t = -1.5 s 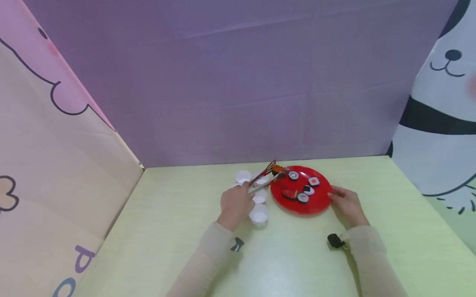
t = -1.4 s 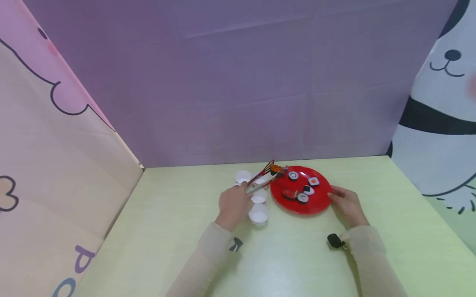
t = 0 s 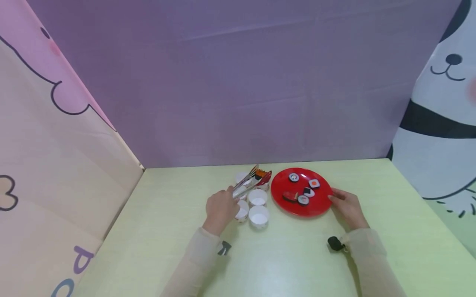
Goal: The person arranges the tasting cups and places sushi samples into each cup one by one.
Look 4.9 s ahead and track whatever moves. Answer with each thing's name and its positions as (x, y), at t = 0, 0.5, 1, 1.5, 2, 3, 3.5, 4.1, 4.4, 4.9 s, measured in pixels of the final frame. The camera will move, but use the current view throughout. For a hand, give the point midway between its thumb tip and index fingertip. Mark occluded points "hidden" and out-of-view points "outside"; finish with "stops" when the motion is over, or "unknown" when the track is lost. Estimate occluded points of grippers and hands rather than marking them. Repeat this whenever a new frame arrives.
metal tongs: (248, 183) (248, 184) (248, 184) (248, 184) (247, 184) (256, 184) (267, 195) (272, 197) stops
left hand: (236, 195) (237, 197) (237, 197) (236, 197) (236, 197) (243, 196) (255, 207) (258, 209) stops

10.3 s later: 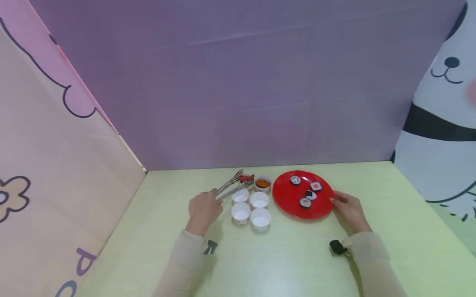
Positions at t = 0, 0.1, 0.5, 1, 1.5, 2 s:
metal tongs: (231, 186) (231, 186) (231, 186) (236, 185) (261, 190) (275, 198)
left hand: (221, 197) (221, 197) (221, 199) (225, 195) (247, 201) (261, 207)

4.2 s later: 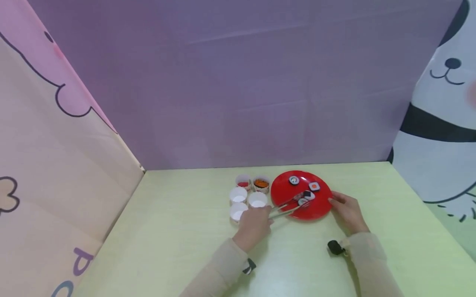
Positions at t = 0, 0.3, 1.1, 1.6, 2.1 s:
metal tongs: (286, 208) (285, 209) (278, 201) (261, 196) (242, 198)
round maki roll: (303, 202) (303, 202) (297, 194) (280, 188) (261, 188)
left hand: (273, 218) (271, 218) (265, 211) (249, 207) (231, 209)

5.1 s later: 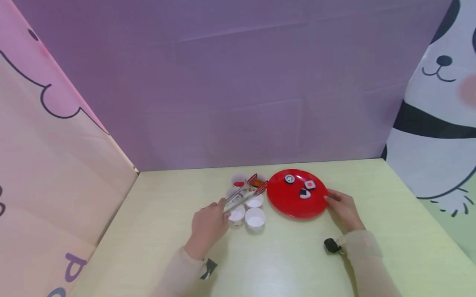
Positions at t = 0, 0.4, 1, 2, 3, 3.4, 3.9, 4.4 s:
metal tongs: (241, 196) (256, 194) (271, 197) (287, 202) stops
left hand: (229, 207) (243, 205) (259, 207) (273, 214) stops

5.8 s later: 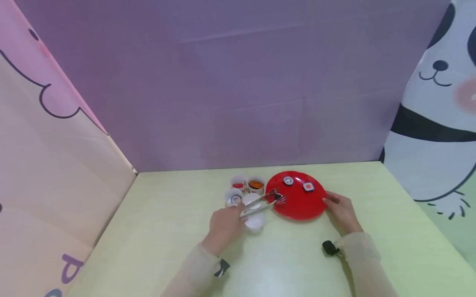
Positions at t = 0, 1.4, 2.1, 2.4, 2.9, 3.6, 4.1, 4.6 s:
metal tongs: (259, 205) (234, 207) (232, 208) (232, 208) (233, 209) (233, 208) (236, 206) (249, 199)
triangular rice ball with seaweed: (277, 196) (254, 196) (251, 198) stops
left hand: (248, 213) (221, 216) (220, 216) (220, 217) (220, 217) (220, 217) (223, 215) (235, 210)

